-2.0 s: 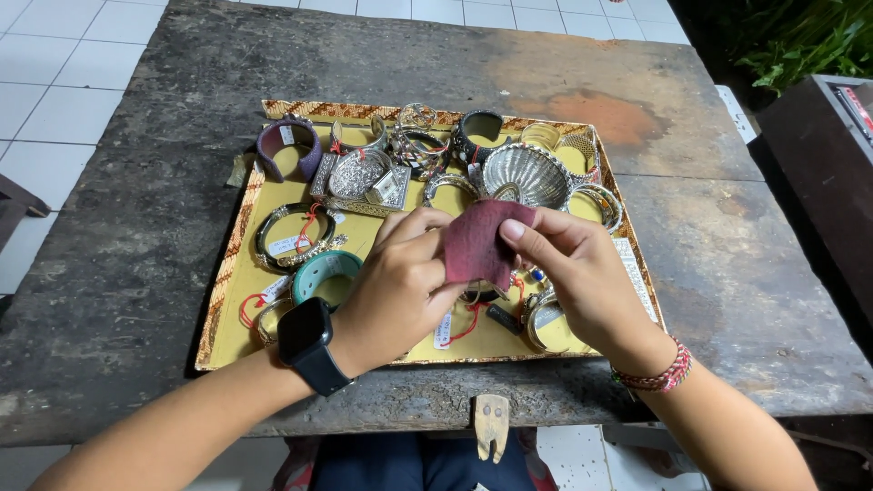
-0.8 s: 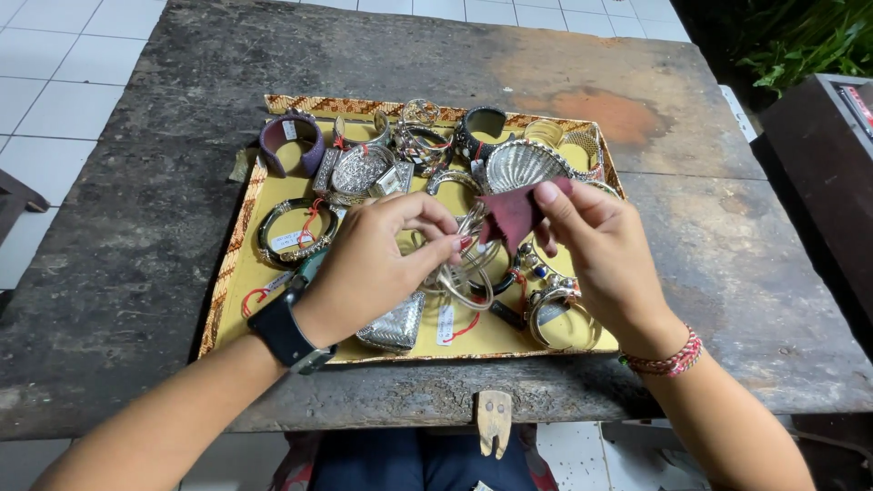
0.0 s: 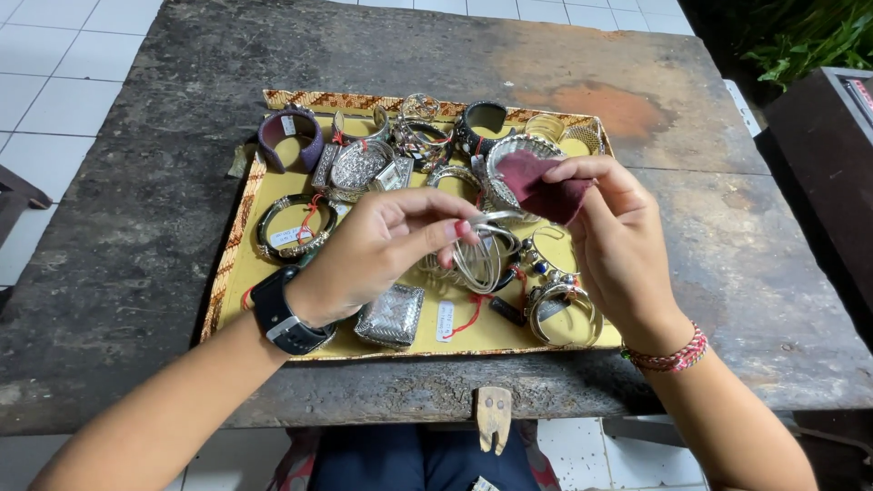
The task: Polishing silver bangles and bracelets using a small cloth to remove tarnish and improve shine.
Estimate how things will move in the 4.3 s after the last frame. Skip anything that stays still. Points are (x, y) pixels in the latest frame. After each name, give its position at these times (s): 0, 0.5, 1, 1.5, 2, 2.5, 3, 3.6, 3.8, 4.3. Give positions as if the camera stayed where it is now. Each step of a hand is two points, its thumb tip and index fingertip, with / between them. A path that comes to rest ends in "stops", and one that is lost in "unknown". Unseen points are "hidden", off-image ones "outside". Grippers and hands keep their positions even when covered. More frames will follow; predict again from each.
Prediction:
maroon polishing cloth: (543, 190) (500, 235) (500, 242) (511, 260) (544, 265) (514, 287) (537, 288) (504, 292) (515, 285) (531, 277)
bunch of thin silver bangles: (473, 251) (476, 265) (471, 272) (472, 272) (485, 285) (465, 311) (479, 299) (454, 309) (461, 303) (465, 295)
left hand: (460, 235)/(479, 222) (471, 243)/(466, 227) (472, 252)/(478, 233) (481, 258)/(483, 288) (476, 248)/(496, 281) (493, 282)/(492, 311) (478, 266)/(499, 286) (480, 274)/(489, 294) (490, 270)/(502, 295) (477, 261)/(493, 278)
right hand: (572, 188)/(556, 178) (509, 233)/(515, 183) (494, 244)/(508, 263) (508, 261)/(492, 279) (542, 256)/(531, 291) (510, 283)/(504, 305) (540, 275)/(533, 303) (495, 291)/(494, 313) (510, 275)/(514, 306) (535, 267)/(530, 296)

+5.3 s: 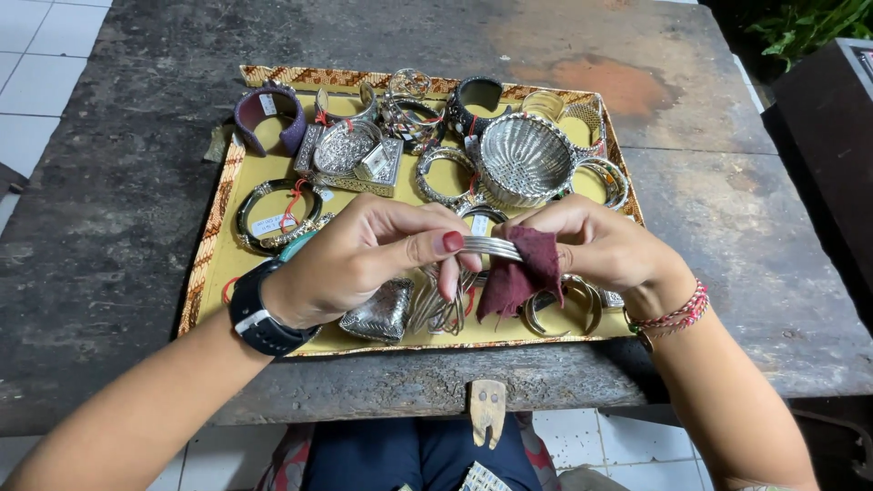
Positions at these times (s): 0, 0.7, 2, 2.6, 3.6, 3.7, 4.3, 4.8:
maroon polishing cloth: (524, 267) (508, 269) (519, 253) (477, 253) (476, 263) (474, 265) (463, 262) (511, 210)
bunch of thin silver bangles: (457, 280) (444, 291) (455, 278) (434, 305) (440, 304) (440, 303) (443, 277) (468, 274)
left hand: (459, 238)/(485, 263) (471, 251)/(490, 274) (452, 242)/(470, 250) (456, 229)/(461, 204) (458, 240)/(480, 202) (455, 242)/(479, 203) (426, 213)/(459, 178) (469, 255)/(489, 237)
right hand: (529, 257)/(517, 288) (501, 264)/(505, 294) (533, 249)/(515, 264) (484, 250)/(482, 276) (484, 265)/(480, 286) (480, 269)/(481, 286) (479, 266)/(470, 292) (520, 214)/(531, 228)

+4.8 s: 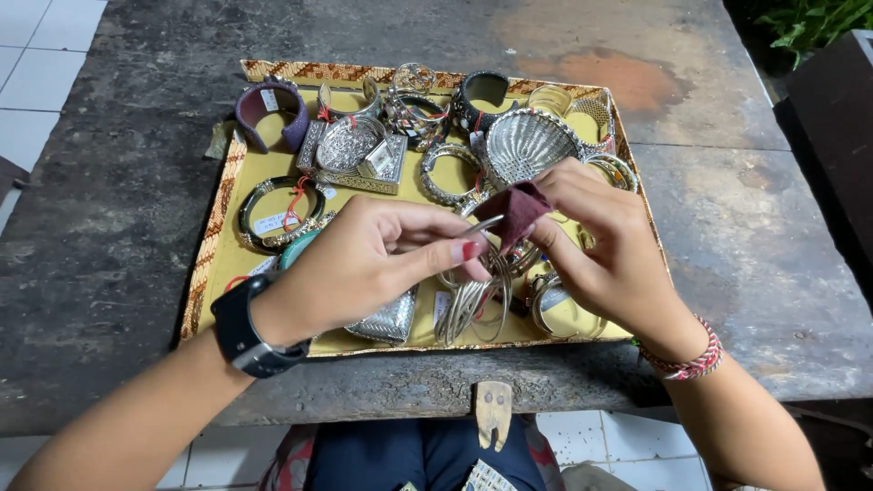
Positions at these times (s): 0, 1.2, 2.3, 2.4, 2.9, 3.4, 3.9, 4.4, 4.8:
maroon polishing cloth: (516, 211) (515, 178) (504, 177) (503, 182) (490, 189) (481, 182) (502, 189) (492, 184) (477, 201)
bunch of thin silver bangles: (472, 277) (462, 246) (458, 246) (456, 242) (460, 268) (454, 265) (458, 239) (476, 246) (456, 272)
left hand: (473, 258)/(494, 238) (442, 223)/(459, 222) (449, 220)/(459, 228) (439, 209)/(450, 220) (477, 253)/(484, 256) (467, 236)/(486, 248) (443, 209)/(465, 214) (483, 272)/(510, 266) (479, 258)/(501, 270)
right hand: (526, 216)/(536, 229) (522, 202)/(532, 210) (508, 204)/(500, 206) (510, 204)/(510, 223) (509, 216)/(510, 209) (507, 203)/(505, 196) (507, 208)/(489, 205) (513, 198)/(512, 197) (509, 209)/(496, 202)

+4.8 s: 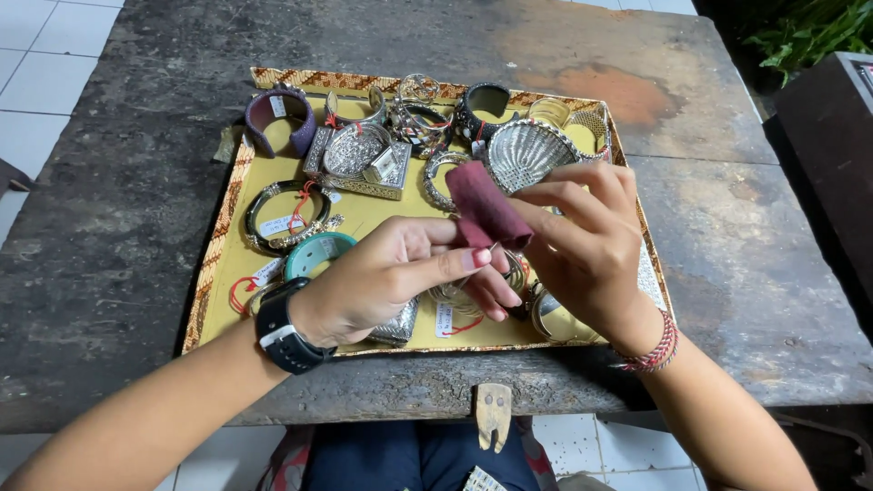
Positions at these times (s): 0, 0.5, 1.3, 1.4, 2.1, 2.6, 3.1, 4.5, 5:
maroon polishing cloth: (484, 207) (498, 186) (500, 180) (503, 182) (505, 195) (514, 182) (517, 190) (516, 225) (485, 214)
bunch of thin silver bangles: (464, 276) (469, 252) (467, 256) (466, 249) (458, 239) (463, 243) (472, 247) (463, 264) (464, 262)
left hand: (487, 261)/(507, 274) (473, 250)/(506, 256) (458, 227)/(497, 232) (455, 220)/(493, 228) (449, 213)/(486, 223) (456, 218)/(486, 224) (462, 219)/(490, 230) (465, 236)/(485, 255) (478, 252)/(508, 263)
right hand: (516, 215)/(503, 209) (513, 201)/(517, 208) (517, 197)/(527, 211) (508, 201)/(518, 209) (506, 209)/(499, 217) (512, 198)/(509, 201) (519, 205)/(530, 218) (525, 248)/(521, 249) (519, 238)/(502, 224)

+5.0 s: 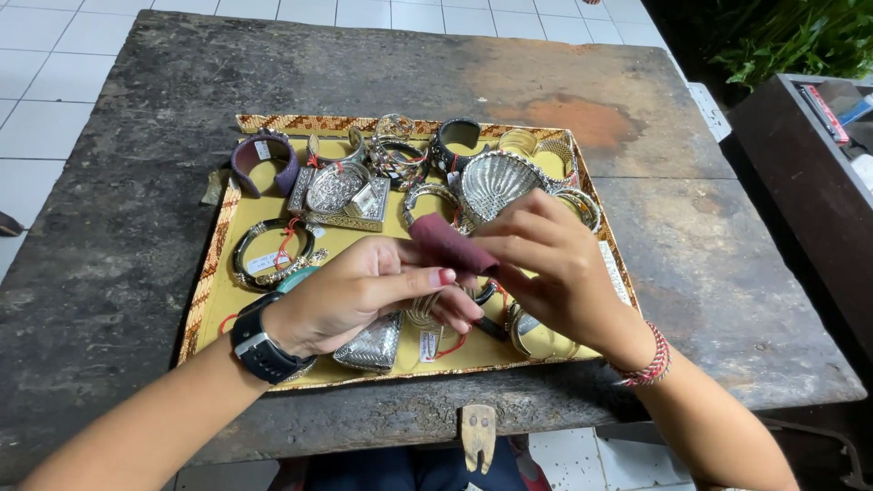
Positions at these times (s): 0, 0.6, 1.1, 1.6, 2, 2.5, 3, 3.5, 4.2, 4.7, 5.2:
maroon polishing cloth: (453, 245) (475, 216) (445, 240) (478, 256) (470, 287) (475, 292) (482, 285) (486, 258) (459, 270) (525, 190) (482, 255)
bunch of thin silver bangles: (436, 291) (440, 268) (430, 302) (438, 291) (436, 299) (440, 318) (447, 298) (447, 275) (425, 267) (432, 259) (430, 309)
left hand: (448, 280)/(479, 288) (426, 265)/(457, 264) (437, 268)/(468, 281) (427, 266)/(448, 275) (438, 258)/(456, 291) (435, 251)/(453, 283) (418, 238)/(438, 274) (417, 243)/(425, 224) (434, 259)/(451, 265) (411, 252)/(407, 284) (439, 274)/(442, 298)
right hand: (484, 266)/(470, 253) (475, 234)/(460, 222) (486, 245)/(469, 229) (479, 278)/(464, 281) (474, 291)/(471, 307) (484, 295)/(476, 309) (500, 287)/(492, 300) (499, 269)/(488, 288) (454, 295)/(434, 273) (544, 209)/(519, 215) (500, 272)/(470, 289)

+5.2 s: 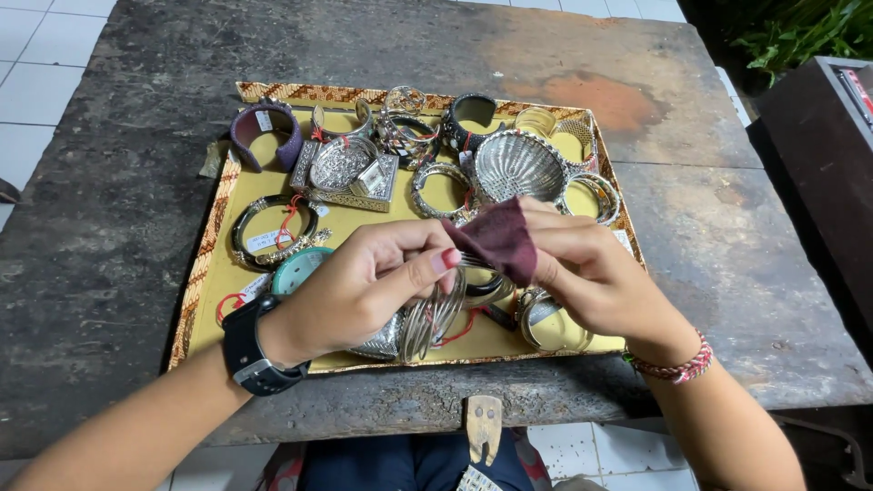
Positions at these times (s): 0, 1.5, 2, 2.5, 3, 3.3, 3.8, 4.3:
maroon polishing cloth: (498, 240) (512, 263) (470, 298) (491, 240) (493, 269) (494, 229) (504, 215) (508, 242)
bunch of thin silver bangles: (439, 296) (447, 285) (435, 287) (442, 293) (445, 292) (452, 285) (456, 271) (464, 280)
left hand: (451, 258)/(452, 284) (475, 298)/(498, 317) (452, 293)/(487, 303) (462, 282)/(491, 301) (466, 282)/(492, 303) (456, 267)/(481, 295) (450, 258)/(472, 287) (458, 260)/(476, 289)
right hand: (518, 259)/(482, 275) (494, 283)/(513, 270) (496, 241)/(479, 224) (502, 233)/(489, 223) (504, 259)/(486, 236) (505, 219)/(502, 214) (503, 231)/(497, 236) (512, 223)/(502, 216)

